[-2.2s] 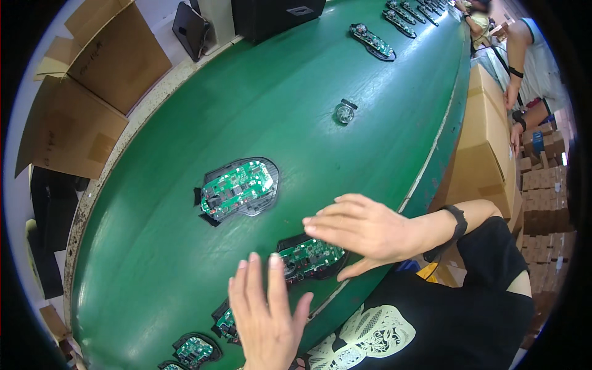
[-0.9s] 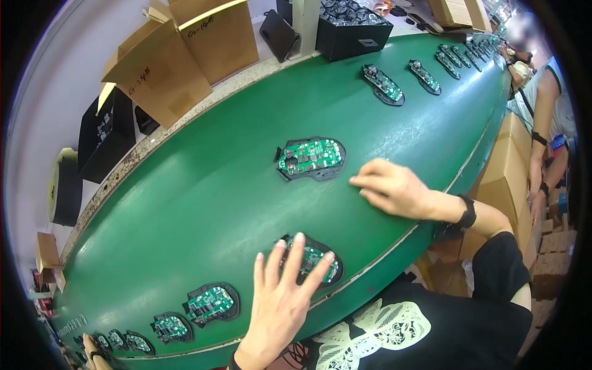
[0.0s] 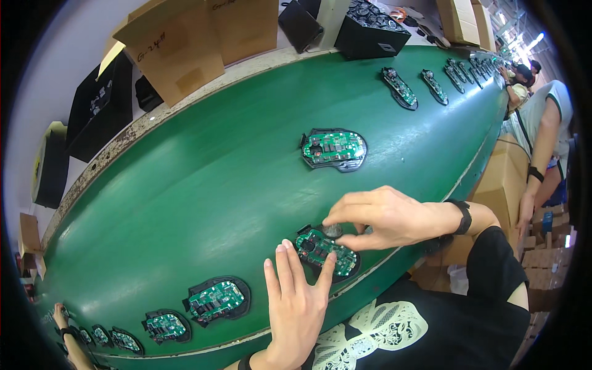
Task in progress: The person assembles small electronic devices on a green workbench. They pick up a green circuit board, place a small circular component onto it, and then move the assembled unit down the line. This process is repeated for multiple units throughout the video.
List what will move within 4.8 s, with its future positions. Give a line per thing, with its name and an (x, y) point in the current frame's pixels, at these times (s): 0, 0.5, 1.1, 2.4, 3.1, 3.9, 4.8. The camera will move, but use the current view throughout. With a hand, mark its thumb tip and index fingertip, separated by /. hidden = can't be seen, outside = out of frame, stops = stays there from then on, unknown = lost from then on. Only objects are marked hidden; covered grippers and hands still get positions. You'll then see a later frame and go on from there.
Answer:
mouse base with green circuit board: (327, 253) (329, 252) (324, 244) (327, 248) (389, 113) (395, 95) (395, 95)
mouse base with green circuit board: (333, 149) (333, 149) (333, 149) (333, 149) (333, 149) (343, 230) (330, 234)
small round scroll wheel: (333, 230) hidden hidden (306, 252) (378, 99) (387, 80) (387, 80)
small round scroll wheel: (366, 229) (366, 229) (366, 229) (366, 229) (366, 229) (374, 206) hidden
left hand: (311, 282)/(330, 253) (314, 279)/(326, 253) (314, 274)/(325, 252) (305, 275)/(329, 246) (292, 200)/(297, 157) (302, 238)/(330, 219) (310, 257)/(329, 229)
right hand: (342, 247)/(329, 226) (324, 255)/(310, 235) (337, 249)/(317, 237) (358, 256)/(350, 227) (390, 139)/(404, 103) (377, 220)/(373, 203) (331, 225)/(311, 208)

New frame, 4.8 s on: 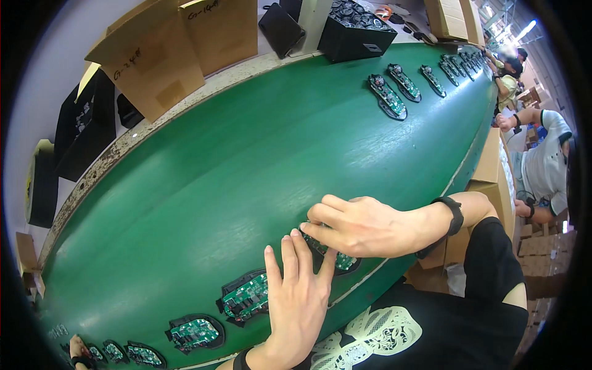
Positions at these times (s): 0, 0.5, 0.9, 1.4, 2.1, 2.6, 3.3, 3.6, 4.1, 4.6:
mouse base with green circuit board: (331, 250) (331, 243) (327, 237) (332, 239) (330, 251) (336, 246) (338, 239) (324, 263) (343, 280) (340, 281)
left hand: (311, 276)/(330, 244) (316, 271)/(331, 245) (316, 267)/(329, 243) (311, 264)/(336, 238) (317, 273)/(336, 248) (325, 261)/(342, 241) (329, 260)/(350, 235) (341, 273)/(336, 235) (344, 282)/(343, 269) (345, 282)/(344, 268)
right hand: (332, 240)/(308, 223) (343, 237)/(326, 221) (348, 239)/(330, 225) (365, 215)/(350, 196) (361, 252)/(362, 246) (370, 250)/(369, 245) (372, 239)/(367, 207) (376, 252)/(378, 239) (377, 273)/(385, 267) (373, 269)/(381, 262)

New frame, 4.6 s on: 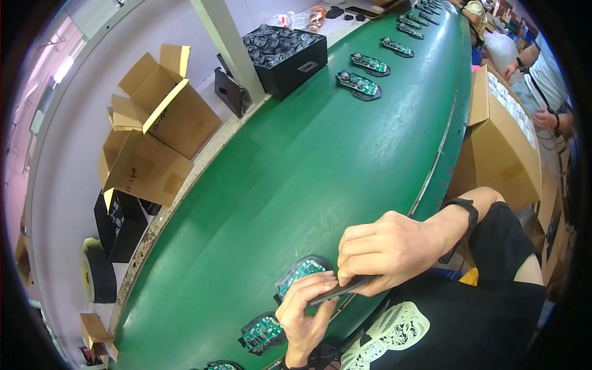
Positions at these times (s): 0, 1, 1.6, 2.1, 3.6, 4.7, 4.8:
mouse base with green circuit board: (340, 290) (328, 281) (333, 278) (331, 243) (341, 107) stops
small round scroll wheel: hidden (309, 293) (323, 301) (315, 261) hidden (330, 100) (330, 98)
small round scroll wheel: hidden hidden hidden hidden hidden (279, 125) (276, 148)
left hand: (339, 292)/(328, 283) (328, 279)/(317, 271) (321, 276)/(323, 257) (313, 274)/(296, 250) (255, 291)/(252, 279) (261, 288)/(254, 275) (263, 287)/(256, 274)
right hand: (350, 280)/(349, 276) (345, 267)/(328, 255) (337, 252)/(327, 254) (340, 229)/(328, 215) (259, 63)/(268, 50) (251, 100)/(252, 109) (248, 131)/(251, 139)

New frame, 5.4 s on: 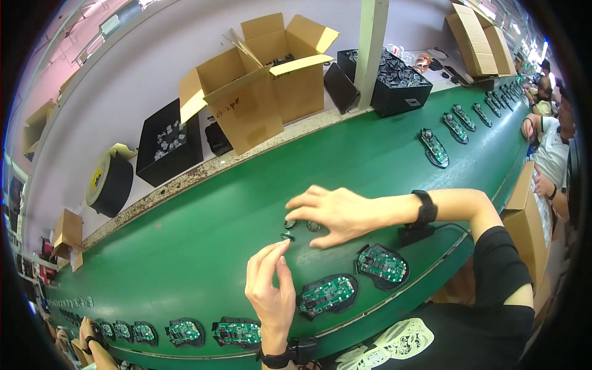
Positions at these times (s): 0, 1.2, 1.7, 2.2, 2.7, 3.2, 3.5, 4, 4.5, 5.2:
mouse base with green circuit board: (382, 265) (388, 259) (383, 254) (387, 250) (388, 248) (390, 246) (394, 242) (396, 240) (394, 242) (394, 228)
mouse base with green circuit board: (327, 294) (327, 294) (327, 294) (327, 294) (327, 294) (327, 294) (327, 294) (327, 294) (327, 294) (356, 280)
small round scroll wheel: hidden (396, 227) (377, 255) (377, 254) (377, 254) (376, 255) (376, 256) (376, 256) (376, 256) (381, 228)
left hand: (278, 259)/(284, 243) (368, 295)/(383, 266) (370, 289)/(380, 268) (374, 282)/(381, 266) (375, 284)/(381, 265) (373, 281)/(385, 259) (364, 282)/(384, 259) (369, 282)/(392, 257) (375, 275)/(390, 259) (346, 295)/(350, 253)
right hand: (317, 239)/(293, 217) (399, 237)/(394, 224) (382, 262)/(378, 249) (383, 261)/(378, 246) (394, 261)/(378, 244) (395, 256)/(381, 242) (410, 244)/(405, 234) (410, 254)/(411, 247) (411, 258)/(408, 252) (407, 248)/(397, 229)

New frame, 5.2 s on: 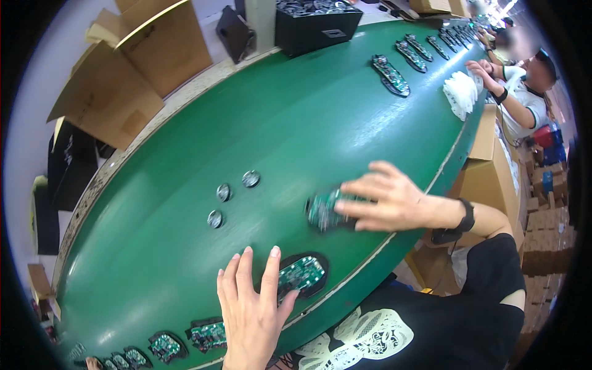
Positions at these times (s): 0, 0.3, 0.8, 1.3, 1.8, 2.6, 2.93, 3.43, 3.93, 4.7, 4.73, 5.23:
mouse base with green circuit board: (333, 209) (339, 107) (353, 93) stops
mouse base with green circuit board: (298, 277) (295, 273) (276, 271) (275, 263) (278, 261) (277, 257) (280, 252) (282, 255) (286, 257) (291, 252) (291, 252) (297, 247)
small round scroll wheel: (315, 211) (327, 94) (340, 77) stops
small round scroll wheel: (251, 179) (251, 179) (255, 171) (275, 159) (265, 262) hidden hidden hidden (279, 266) stops
left hand: (290, 296)/(278, 252) (284, 304)/(278, 269) (251, 281)/(267, 254) (265, 295)/(281, 264) (273, 293)/(279, 264) (278, 287)/(285, 261) (279, 282)/(284, 261) (284, 282)/(294, 253) (272, 294)/(294, 264) (283, 286)/(300, 260) (283, 286)/(300, 259) (283, 284)/(304, 254)
right hand: (359, 222)/(340, 204) (348, 125)/(348, 102) (273, 178)/(246, 160) (288, 166)/(273, 152) (280, 270)/(267, 251) (290, 261)/(260, 250) (292, 263)/(270, 249) (292, 249)/(263, 245) (326, 255)/(320, 248) (323, 256)/(318, 250) (323, 255)/(318, 250) (334, 253)/(321, 247)

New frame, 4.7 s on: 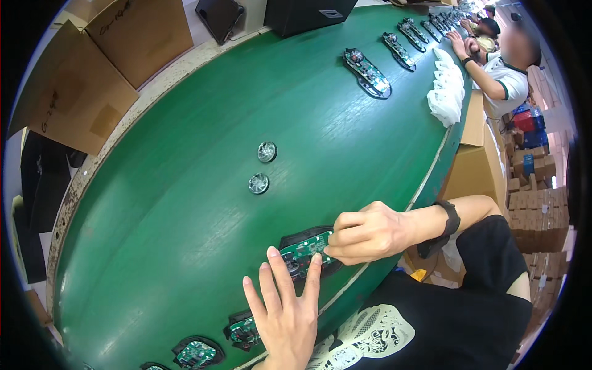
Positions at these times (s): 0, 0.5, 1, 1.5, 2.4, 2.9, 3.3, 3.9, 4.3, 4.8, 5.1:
mouse base with green circuit board: (308, 253) (316, 247) (320, 245) (346, 126) (345, 84) stops
mouse base with green circuit board: (244, 330) (244, 330) (244, 330) (270, 304) (269, 279) (274, 272) (284, 272) (287, 269) (289, 268) (291, 263) (278, 267)
small round scroll wheel: (292, 268) (292, 268) (296, 254) (324, 118) (329, 68) stops
small round scroll wheel: (266, 152) (266, 152) (266, 152) (266, 152) (244, 222) (243, 231) (250, 311) (251, 305) (251, 301) stops
left hand: (299, 289)/(314, 258) (299, 286)/(318, 252) (307, 288)/(315, 249) (266, 333)/(241, 301) (250, 322)/(264, 292) (259, 312)/(273, 286) (266, 310)/(276, 281) (270, 305)/(280, 275) (270, 302)/(282, 273) (270, 297)/(284, 268) (266, 309)/(278, 274)
right hand: (338, 251)/(335, 247) (350, 248)/(338, 243) (349, 248)/(337, 238) (352, 160)/(347, 131) (261, 221)/(231, 214) (266, 215)/(238, 202) (280, 288)/(251, 280) (285, 275)/(251, 271) (282, 275)/(252, 265) (291, 264)/(256, 260) (315, 263)/(301, 264)

